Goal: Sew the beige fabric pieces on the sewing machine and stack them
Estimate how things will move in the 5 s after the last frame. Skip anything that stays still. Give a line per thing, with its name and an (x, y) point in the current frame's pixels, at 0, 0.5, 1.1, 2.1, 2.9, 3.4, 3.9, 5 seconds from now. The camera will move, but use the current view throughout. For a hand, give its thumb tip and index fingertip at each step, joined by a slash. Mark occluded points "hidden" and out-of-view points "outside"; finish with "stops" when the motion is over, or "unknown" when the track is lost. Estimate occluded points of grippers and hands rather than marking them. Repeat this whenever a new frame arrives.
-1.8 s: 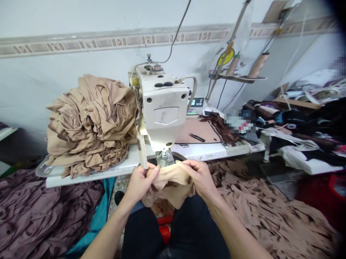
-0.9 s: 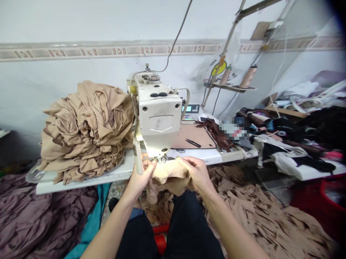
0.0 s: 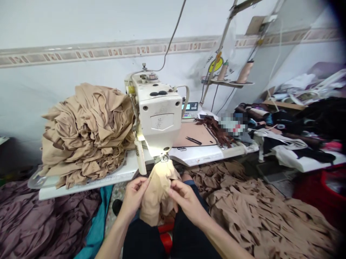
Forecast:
beige fabric piece: (159, 191) (172, 238) (170, 203) (172, 176) (165, 188) (182, 195) hidden hidden
left hand: (150, 181)/(151, 184) (172, 219)/(169, 224) (158, 190)/(164, 189) (159, 160)/(154, 160) (153, 182)/(154, 186) (153, 186)/(154, 186) (109, 142)/(110, 136) (155, 210)/(156, 199)
right hand: (166, 189)/(168, 195) (168, 223)/(176, 232) (176, 186)/(178, 197) (178, 156)/(178, 164) (181, 172)/(186, 183) (205, 176)/(207, 183) (198, 192)/(202, 196) (145, 232)/(146, 224)

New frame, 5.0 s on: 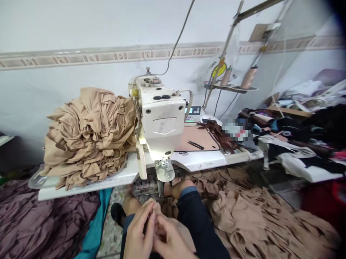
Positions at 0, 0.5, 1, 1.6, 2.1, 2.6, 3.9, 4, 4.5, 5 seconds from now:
beige fabric piece: (176, 232) (173, 231) (170, 218) (169, 199) (174, 186) (170, 186) (180, 251) (177, 237) (165, 208) (170, 198)
left hand: (155, 216)/(156, 204) (166, 219)/(163, 228) (162, 207)/(165, 198) (159, 181)/(161, 188) (161, 165)/(155, 165) (154, 166)/(152, 167) (179, 236)/(176, 241) (171, 222)/(169, 228) (159, 190)/(164, 191) (160, 177)/(155, 179)
right hand: (143, 240)/(145, 231) (172, 234)/(175, 228) (173, 202)/(177, 211) (174, 176)/(177, 185) (176, 164)/(181, 173) (179, 168)/(178, 170) (177, 242)/(189, 249) (177, 223)/(183, 235) (175, 188)/(176, 198) (176, 175)/(179, 183)

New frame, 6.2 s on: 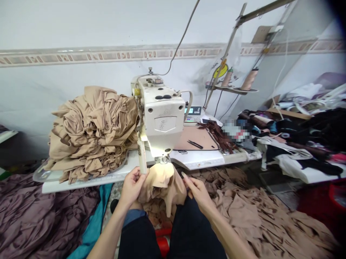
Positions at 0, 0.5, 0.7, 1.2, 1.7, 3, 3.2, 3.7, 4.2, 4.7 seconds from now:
beige fabric piece: (164, 186) (173, 189) (189, 195) (220, 206) (220, 206) (220, 206) (220, 206) (220, 206) hidden hidden
beige fabric piece: hidden hidden hidden hidden (59, 96) (170, 233) (167, 215) (165, 202) (168, 191) (170, 187)
left hand: (148, 172)/(148, 172) (155, 176)/(155, 180) (141, 176)/(142, 175) (96, 114)/(93, 109) (30, 78)/(19, 75) (160, 210)/(158, 219) (157, 203)/(158, 198) (154, 190)/(159, 193) (158, 175)/(158, 183) (160, 171)/(156, 169)
right hand: (183, 176)/(183, 187) (188, 177)/(190, 187) unknown

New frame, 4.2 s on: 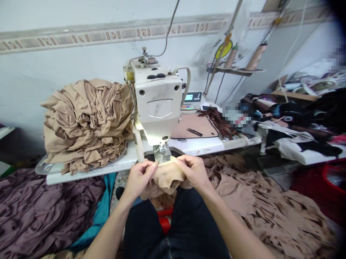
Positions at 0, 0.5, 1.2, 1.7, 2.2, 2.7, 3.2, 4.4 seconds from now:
beige fabric piece: (167, 178) (169, 174) (168, 181) (169, 171) (169, 166) (156, 170) (164, 182) (170, 188)
left hand: (157, 164)/(157, 170) (158, 159)/(155, 158) (156, 170)/(160, 174) (158, 156)/(153, 158) (160, 148)/(154, 150) (146, 161)/(144, 166) (155, 176)/(153, 184) (157, 170)/(161, 175)
right hand: (173, 159)/(175, 166) (178, 158)/(179, 166) (180, 166)/(177, 171) (177, 154)/(178, 162) (178, 149)/(177, 156) (170, 178)/(168, 184) (166, 180)/(169, 191) (177, 167)/(177, 175)

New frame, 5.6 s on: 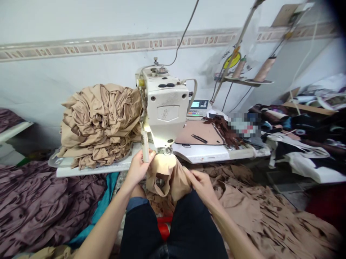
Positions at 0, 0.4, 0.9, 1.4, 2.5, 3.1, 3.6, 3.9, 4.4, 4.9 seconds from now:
beige fabric piece: (168, 176) (177, 178) hidden hidden hidden hidden hidden hidden hidden hidden
beige fabric piece: hidden hidden hidden (54, 104) (172, 216) (167, 194) (167, 184) (167, 178) (170, 170) (159, 178)
left hand: (155, 153)/(153, 153) (114, 129)/(113, 130) (93, 132)/(93, 127) (26, 87)/(34, 102) (169, 206)/(167, 212) (158, 187)/(164, 186) (160, 167)/(161, 176) (162, 160)/(157, 164) (165, 152)/(158, 151) (151, 165)/(149, 168)
right hand: (186, 170)/(191, 183) (194, 178)/(194, 189) unknown

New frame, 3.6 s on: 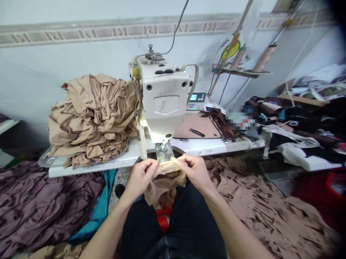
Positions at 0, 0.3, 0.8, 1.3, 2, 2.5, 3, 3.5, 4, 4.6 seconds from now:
beige fabric piece: (165, 180) (166, 174) (169, 165) (157, 174) (171, 195) (168, 210) (169, 191) (170, 176) (172, 163) (186, 181)
left hand: (158, 163)/(159, 172) (159, 156)/(155, 160) (162, 147)/(156, 147) (148, 161)/(147, 164) (154, 178)/(152, 181) (166, 197)/(162, 201) (158, 178)/(162, 181) (159, 159)/(157, 166) (160, 147)/(155, 147) (118, 139)/(117, 137)
right hand: (174, 159)/(177, 169) (175, 155)/(178, 163) (177, 146)/(180, 155) (182, 167)/(178, 174) (165, 193)/(176, 201) (173, 196)/(178, 203) (176, 176)/(179, 185) (176, 156)/(180, 163) (180, 145)/(182, 153) (202, 170)/(202, 178)

